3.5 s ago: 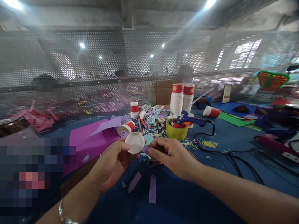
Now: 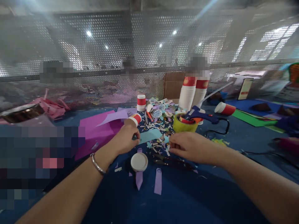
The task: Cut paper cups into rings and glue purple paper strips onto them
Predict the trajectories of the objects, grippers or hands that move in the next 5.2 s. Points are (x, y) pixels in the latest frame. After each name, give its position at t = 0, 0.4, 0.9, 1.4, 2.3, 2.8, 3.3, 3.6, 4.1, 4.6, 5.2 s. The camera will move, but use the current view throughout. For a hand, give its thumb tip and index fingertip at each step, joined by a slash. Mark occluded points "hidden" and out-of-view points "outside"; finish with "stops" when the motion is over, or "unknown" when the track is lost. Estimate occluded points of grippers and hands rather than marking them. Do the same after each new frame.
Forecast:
white paper cup base with purple strips: (139, 162) (139, 162) (139, 162) (139, 162) (139, 162) (139, 162) (139, 162) (139, 160) (147, 135) (146, 126) (153, 142)
dark blue hot glue gun: (200, 114) (200, 114) (200, 114) (200, 114) (200, 114) (200, 114) (200, 114) (200, 114) (199, 112) (199, 111) (183, 109)
light blue paper sheet: (149, 136) (149, 136) (149, 136) (149, 136) (139, 126) (143, 127) (130, 132) stops
left hand: (141, 141)/(141, 140) (151, 132)/(148, 137) (163, 142)/(160, 145) (152, 143)/(156, 143) (138, 133)/(138, 126) (142, 130)/(143, 124) (142, 152)/(133, 154) (139, 154)/(132, 158) (146, 131)/(140, 131) (149, 126)/(145, 124) (153, 139)/(157, 136)
right hand: (172, 148)/(176, 151) (167, 142)/(167, 143) (163, 140)/(162, 141) (167, 137)/(168, 141) (173, 138)/(169, 139) (172, 139)/(170, 142) (168, 139)/(170, 143) (174, 128)/(174, 132) (196, 114)/(200, 112) (197, 117)/(204, 108) (184, 118)/(189, 108)

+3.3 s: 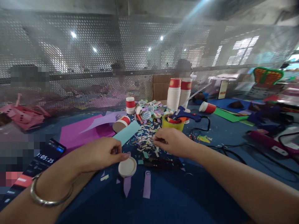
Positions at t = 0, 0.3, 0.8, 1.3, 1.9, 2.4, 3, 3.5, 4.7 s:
white paper cup base with purple strips: (127, 167) (127, 165) (134, 139) (132, 129) (141, 145) (138, 144) (138, 144) stops
dark blue hot glue gun: (185, 114) (185, 114) (184, 113) (184, 112) (168, 110) (164, 113) stops
left hand: (129, 157)/(119, 161) (126, 160)/(118, 165) (133, 135)/(126, 135) (134, 129)/(131, 128) (140, 142)/(144, 139) (138, 141)/(141, 137) (137, 143)/(139, 138) (137, 143)/(139, 139) (136, 142)/(134, 141)
right hand: (156, 141)/(158, 145) (160, 130)/(161, 134) (181, 115)/(184, 112) (182, 118)/(188, 108) (168, 120)/(173, 110) (165, 123)/(169, 113) (166, 122)/(168, 113) stops

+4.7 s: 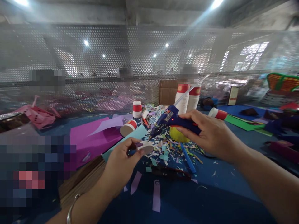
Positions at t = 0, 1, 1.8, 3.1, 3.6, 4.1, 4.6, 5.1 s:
white paper cup base with purple strips: (145, 148) (141, 142) (141, 142) (144, 143) (146, 144) (142, 140) (141, 144) (143, 151)
dark blue hot glue gun: (174, 119) (177, 116) (177, 116) (200, 103) (190, 119) (195, 122) stops
left hand: (146, 148)/(144, 146) (145, 142)/(139, 141) (145, 141)/(139, 143) (145, 142)/(142, 140) (147, 143)/(144, 142) (142, 139)/(142, 137) (140, 144)/(141, 143) (140, 147)/(142, 144)
right hand: (179, 128)/(179, 120) (181, 126)/(184, 116) (181, 126)/(183, 116) (200, 110)/(205, 103) (192, 123)/(195, 118) (173, 136)/(173, 137) (170, 153)/(167, 155) (168, 144)/(168, 146)

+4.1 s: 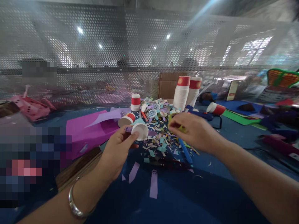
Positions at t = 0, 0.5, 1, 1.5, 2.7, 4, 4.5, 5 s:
white paper cup base with purple strips: (140, 131) (139, 135) (141, 141) (146, 146) (141, 140) (151, 144) (153, 145) (153, 145)
small light blue paper piece: hidden hidden hidden hidden (156, 137) (159, 130) (157, 132) (157, 133)
left hand: (140, 130)/(140, 128) (138, 135)/(138, 134) (137, 138)/(139, 135) (144, 144)/(144, 140) (139, 136)/(141, 133) (153, 148)/(147, 139) (154, 147)/(147, 142) (154, 148)/(147, 143)
right hand: (171, 127)/(171, 129) (167, 144)/(164, 146) (166, 135)/(167, 137) (155, 150)/(161, 147) (158, 141)/(158, 142) (159, 132)/(163, 133) (156, 134)/(161, 136) (156, 133)/(160, 137)

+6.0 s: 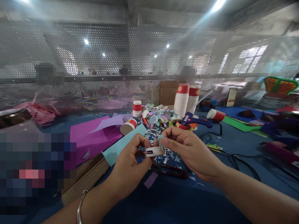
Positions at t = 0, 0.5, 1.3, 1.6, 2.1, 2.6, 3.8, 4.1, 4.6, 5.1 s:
white paper cup base with purple strips: (156, 152) (153, 151) (153, 152) (154, 151) (148, 142) (148, 142) (149, 145) (149, 145) (151, 149) (153, 150)
dark blue hot glue gun: (194, 120) (194, 120) (194, 120) (194, 120) (194, 120) (194, 120) (191, 119) (192, 119) (194, 105) (179, 114)
small light blue paper piece: (161, 139) (157, 142) (156, 141) (154, 141) (152, 129) (149, 129) hidden hidden hidden hidden
left hand: (153, 154)/(150, 151) (154, 155)/(149, 151) (153, 154)/(149, 152) (156, 153)/(147, 149) (152, 144)/(140, 140) (153, 146)/(141, 136) (151, 144)/(143, 141) (151, 144)/(145, 141) (156, 151)/(153, 139) (158, 154)/(154, 139)
right hand: (159, 138)/(162, 143) (156, 143)/(160, 146) (156, 144)/(156, 139) (161, 136)/(159, 134) (164, 133)/(162, 132) (153, 151)/(152, 145) (190, 125)/(194, 118) (193, 123)/(195, 115) (193, 113)/(198, 105) (182, 122)/(183, 112)

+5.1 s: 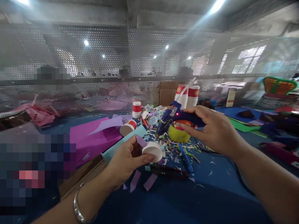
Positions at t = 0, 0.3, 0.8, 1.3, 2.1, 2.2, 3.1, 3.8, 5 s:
white paper cup base with purple strips: (152, 152) (151, 151) (151, 151) (151, 151) (149, 146) (149, 145) (145, 142) (145, 143) (148, 147)
dark blue hot glue gun: (178, 115) (178, 115) (177, 116) (177, 117) (178, 113) (179, 113) (181, 111) (181, 112) (188, 105)
left hand: (157, 156)/(153, 141) (156, 154)/(149, 147) (156, 154)/(148, 147) (155, 155)/(142, 148) (151, 147)/(141, 144) (151, 146)/(141, 143) (149, 145)/(138, 142) (150, 144)/(138, 143) (153, 151)/(149, 145)
right hand: (181, 124)/(182, 114) (182, 124)/(182, 113) (183, 124)/(182, 115) (184, 125)/(182, 116) (182, 123)/(184, 113) (183, 123)/(185, 113) (184, 121)/(186, 111) (185, 120)/(186, 111) (189, 114)/(192, 105)

